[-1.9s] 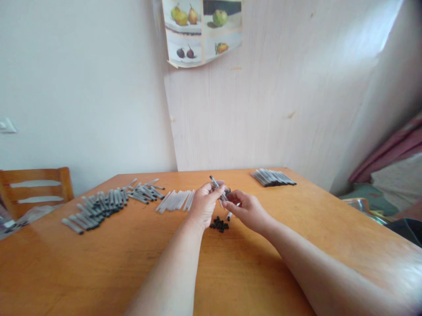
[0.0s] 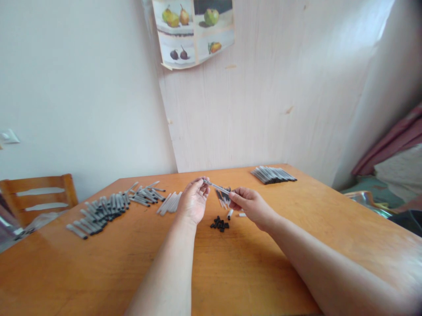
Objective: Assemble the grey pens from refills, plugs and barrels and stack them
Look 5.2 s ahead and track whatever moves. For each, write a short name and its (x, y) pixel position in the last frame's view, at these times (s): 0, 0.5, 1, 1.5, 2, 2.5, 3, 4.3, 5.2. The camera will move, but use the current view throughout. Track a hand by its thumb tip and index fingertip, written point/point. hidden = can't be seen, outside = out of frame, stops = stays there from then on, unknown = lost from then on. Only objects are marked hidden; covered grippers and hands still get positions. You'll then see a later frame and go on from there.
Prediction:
grey pen with black plug: (219, 189) (218, 190) (217, 188) (207, 187) (207, 186) (207, 186) (207, 186) (211, 189) (213, 188)
translucent pen cap: hidden hidden hidden (237, 206) (236, 204) (231, 196) stops
left hand: (203, 182)/(201, 180) (202, 181)/(201, 179) (221, 187)/(222, 188) (211, 184)/(210, 186) (212, 184)/(211, 186) (212, 184)/(211, 185) (212, 184)/(211, 185) (219, 186)/(216, 189) (219, 185)/(216, 188)
right hand: (229, 194)/(232, 202) (229, 196)/(228, 205) (232, 192)/(231, 202) (246, 214)/(243, 213) (237, 207)/(238, 208) (235, 194)/(235, 195) (234, 197)/(233, 197) (231, 194)/(231, 198) (235, 192)/(234, 195)

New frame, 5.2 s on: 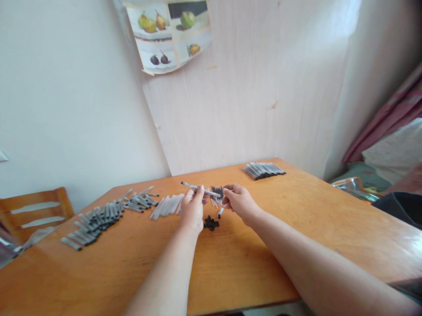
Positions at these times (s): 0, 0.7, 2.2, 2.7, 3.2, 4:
grey pen with black plug: (200, 190) (213, 198) (247, 175) stops
left hand: (205, 187)/(204, 189) (209, 199)/(214, 193) (203, 195)/(202, 189) stops
right hand: (223, 192)/(221, 194) (219, 198)/(222, 204) (253, 179)/(254, 181) (254, 179)/(254, 181) (258, 176)/(257, 178) (250, 179)/(251, 182)

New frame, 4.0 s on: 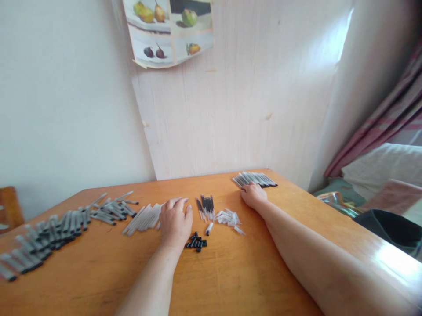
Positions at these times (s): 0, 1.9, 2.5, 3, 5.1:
thin black ink refill: hidden (214, 203) (216, 202) (216, 202) (222, 196)
left hand: (189, 207)/(188, 201) (163, 199)/(167, 195) (167, 199)/(166, 193) (167, 200)/(166, 195) unknown
right hand: (243, 190)/(243, 193) (219, 200)/(216, 201) (222, 204)/(214, 205) (223, 203)/(217, 202) (218, 192)/(212, 177)

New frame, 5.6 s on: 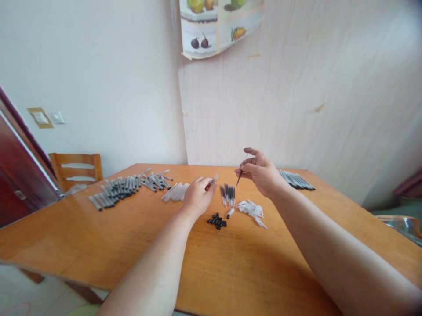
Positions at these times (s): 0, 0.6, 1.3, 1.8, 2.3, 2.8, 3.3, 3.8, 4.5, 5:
translucent grey pen barrel: (212, 183) (218, 184) (220, 186) (219, 191) (218, 192) (218, 190) (217, 188) (216, 188) (216, 188) (221, 188)
thin black ink refill: (239, 176) (236, 167) (230, 173) hidden hidden hidden hidden hidden hidden hidden
small black end plug: (229, 217) (229, 217) (229, 217) (229, 217) (229, 217) (229, 217) (229, 217) (228, 216) (230, 193) (231, 176)
left hand: (215, 186)/(217, 184) (219, 189)/(221, 187) (223, 190)/(225, 188) (225, 189)/(222, 188) (225, 188)/(222, 187) (223, 187)/(222, 186) (221, 186)/(220, 186) (220, 186)/(219, 185) (221, 186)/(220, 185) (224, 189)/(224, 187)
right hand: (242, 167)/(244, 151) (246, 158)/(253, 146) (236, 167)/(240, 159) (228, 176)/(227, 179) (229, 178)/(221, 177) (232, 178)/(225, 174) (239, 200)/(234, 202) (235, 216)/(228, 217) (232, 196)/(229, 195) (232, 175)/(233, 174)

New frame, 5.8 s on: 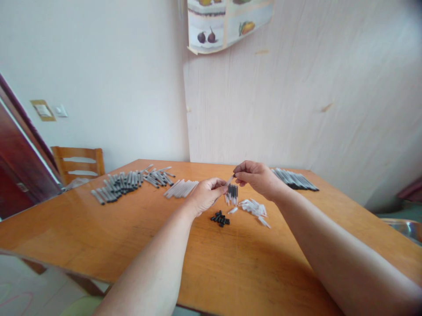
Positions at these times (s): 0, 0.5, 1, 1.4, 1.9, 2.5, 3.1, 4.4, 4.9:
right hand: (236, 175)/(236, 174) (235, 176)/(234, 174) (235, 178)/(236, 182) (233, 177)/(242, 186) (235, 177)/(237, 181) (234, 177)/(237, 182) (234, 178)/(237, 182) (235, 172)/(237, 177) (234, 172)/(236, 177)

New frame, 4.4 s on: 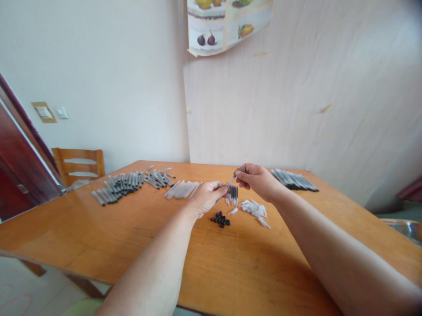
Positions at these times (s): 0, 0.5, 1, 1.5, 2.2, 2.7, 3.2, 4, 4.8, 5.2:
translucent grey pen barrel: (228, 184) (227, 185) (217, 182) (214, 181) (213, 181) (212, 181) (211, 181) stops
small black end plug: (235, 176) (234, 176) (220, 166) (215, 164) (213, 164) (212, 164) (211, 164) (206, 165) stops
left hand: (230, 189)/(231, 192) (229, 190)/(229, 192) (222, 181)/(220, 183) (218, 180)/(217, 181) (217, 179)/(215, 180) (217, 179)/(215, 180) (216, 179)/(214, 181) (212, 179)/(209, 181) stops
right hand: (235, 173)/(237, 178) (235, 173)/(236, 178) (239, 202)/(236, 203) (249, 205)/(245, 206) (257, 200)/(253, 202) (255, 208)/(254, 207) (249, 206)/(246, 206) (242, 196)/(241, 196) (252, 194)/(251, 193) (264, 202)/(261, 201)

